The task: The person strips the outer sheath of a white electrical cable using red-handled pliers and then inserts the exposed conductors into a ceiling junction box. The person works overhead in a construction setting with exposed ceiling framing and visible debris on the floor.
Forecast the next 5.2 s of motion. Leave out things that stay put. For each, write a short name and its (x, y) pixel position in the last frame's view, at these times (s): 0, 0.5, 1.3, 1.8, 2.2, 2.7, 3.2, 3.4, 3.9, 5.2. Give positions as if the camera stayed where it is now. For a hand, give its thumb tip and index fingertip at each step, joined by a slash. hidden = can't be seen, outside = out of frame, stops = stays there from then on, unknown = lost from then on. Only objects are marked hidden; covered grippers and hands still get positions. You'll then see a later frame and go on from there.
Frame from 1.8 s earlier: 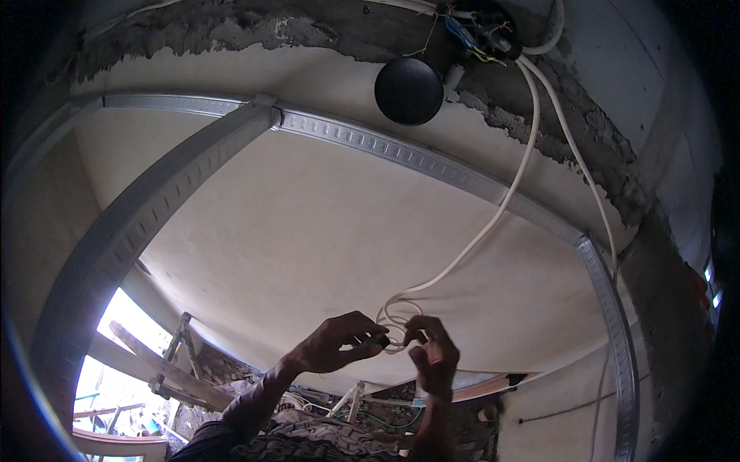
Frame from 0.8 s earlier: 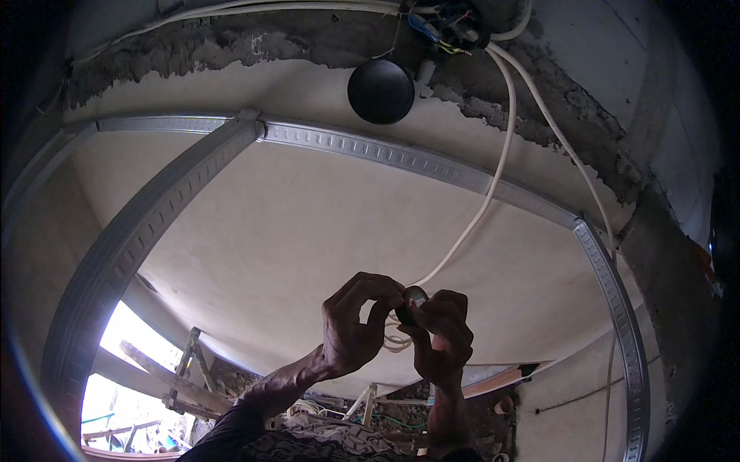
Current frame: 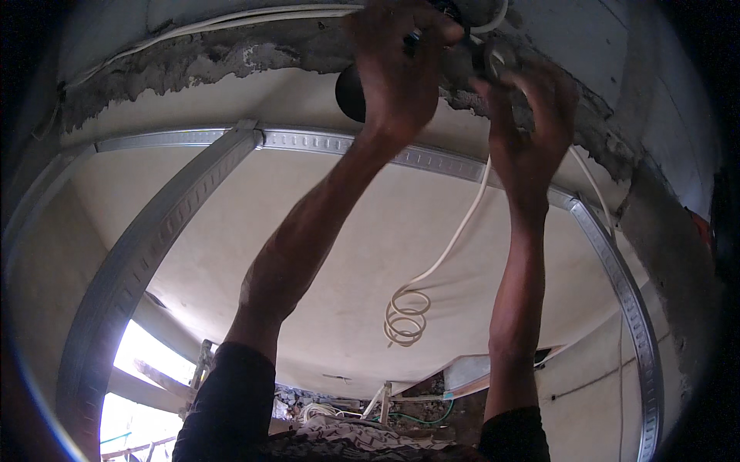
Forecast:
black electrical tape roll: (491, 61) (470, 56) (445, 77) (451, 31) (449, 33) (468, 52) (462, 37) (468, 51) (446, 79) (459, 72)
bundle of blue, yellow and black wires: (414, 38) (431, 45) (427, 38) (427, 35) (415, 31) (425, 32) (425, 31) (424, 33) (422, 38) (435, 47)
left hand: (441, 37)/(438, 35) (422, 43)/(422, 40) (431, 56)/(438, 38) (420, 56)/(430, 46) (422, 63)/(433, 45) (423, 52)/(446, 33) (426, 64)/(446, 42) (430, 63)/(443, 44) (423, 62)/(445, 40) (429, 46)/(446, 41)
right hand: (479, 89)/(495, 78) (467, 74)/(467, 57) (442, 96)/(452, 65) (481, 35)/(506, 8) (474, 77)/(426, 36) (463, 78)/(467, 54) (494, 63)/(506, 39) (468, 66)/(505, 26) (448, 86)/(487, 59) (452, 78)/(460, 65)

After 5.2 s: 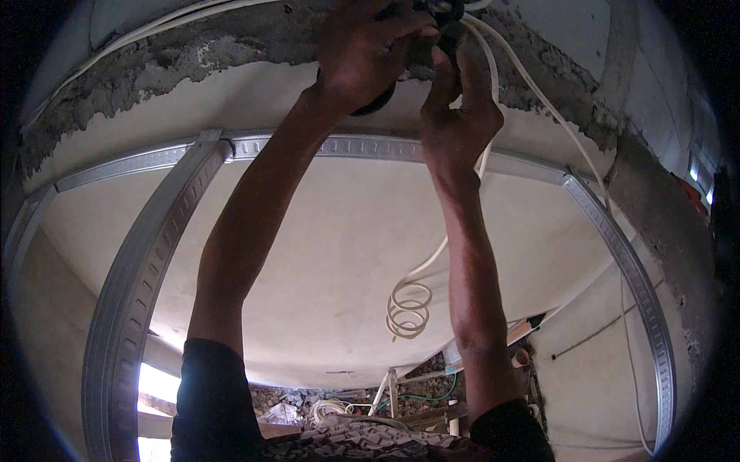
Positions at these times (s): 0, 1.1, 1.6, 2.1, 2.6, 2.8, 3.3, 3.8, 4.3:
black electrical tape roll: (449, 52) (448, 41) (454, 31) (460, 22) (436, 53) (439, 62) (475, 30) (441, 58) (433, 64)
bundle of blue, yellow and black wires: (423, 25) (420, 27) (422, 27) (424, 27) (431, 27) (434, 26) (441, 26) (424, 39) (407, 53)
left hand: (415, 24)/(436, 18) (408, 21)/(438, 14) (398, 29)/(419, 18) (406, 29)/(431, 25) (406, 38)/(435, 27) (413, 26)/(444, 21) (416, 23)/(427, 19) (421, 37)/(433, 29) (433, 35)/(431, 42)
right hand: (442, 58)/(450, 44) (443, 53)/(465, 36) (404, 59)/(412, 17) (472, 51)/(474, 11) (436, 69)/(460, 40) (451, 70)/(479, 46) (477, 38)/(471, 18) (460, 48)/(450, 45) (463, 48)/(438, 37)

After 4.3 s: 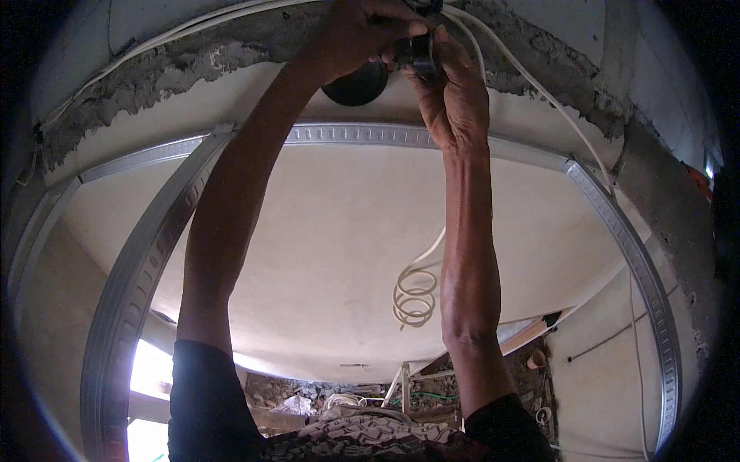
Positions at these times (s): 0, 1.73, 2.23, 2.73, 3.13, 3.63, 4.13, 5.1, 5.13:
black electrical tape roll: (422, 54) hidden (468, 82) (471, 54) hidden hidden hidden hidden hidden
bundle of blue, yellow and black wires: (399, 46) (388, 8) (399, 10) (403, 12) (391, 11) (390, 10) (395, 10) stops
left hand: (420, 28)/(420, 35) (319, 9)/outside (384, 2)/outside (392, 6)/outside (407, 21)/(359, 0) (409, 17)/outside (397, 14)/(369, 7) outside/(355, 0) outside
right hand: (448, 37)/(427, 29) (437, 41)/(423, 26) (430, 33)/(434, 23) (434, 16)/(434, 6) (434, 2)/outside (430, 34)/(410, 5) outside outside outside

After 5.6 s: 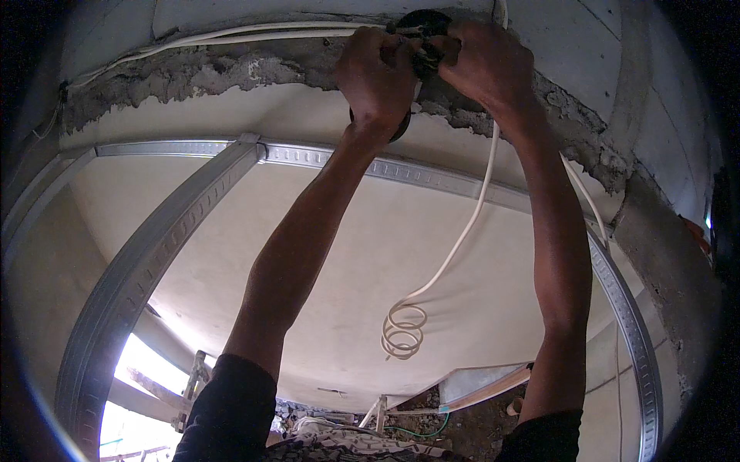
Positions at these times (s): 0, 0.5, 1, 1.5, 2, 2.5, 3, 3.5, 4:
black electrical tape roll: hidden hidden hidden hidden hidden (474, 345) (474, 358) (455, 367) (446, 369)
bundle of blue, yellow and black wires: (424, 55) (427, 54) (427, 58) (407, 48) (432, 56) (424, 54) (412, 49) (421, 52) (427, 58)
left hand: (409, 46)/(399, 48) (416, 55)/(402, 48) (409, 55)/(403, 39) (400, 51)/(404, 34) (414, 59)/(407, 46) (402, 45)/(401, 45) (399, 60)/(389, 45) (413, 48)/(414, 31) (419, 57)/(426, 48)
right hand: (441, 47)/(453, 39) (456, 42)/(459, 21) (440, 54)/(442, 40) (423, 66)/(418, 50) (463, 115)/(480, 136) (465, 307)/(465, 317) (463, 324)/(460, 329) (443, 336)/(440, 340) (430, 340)/(429, 344)

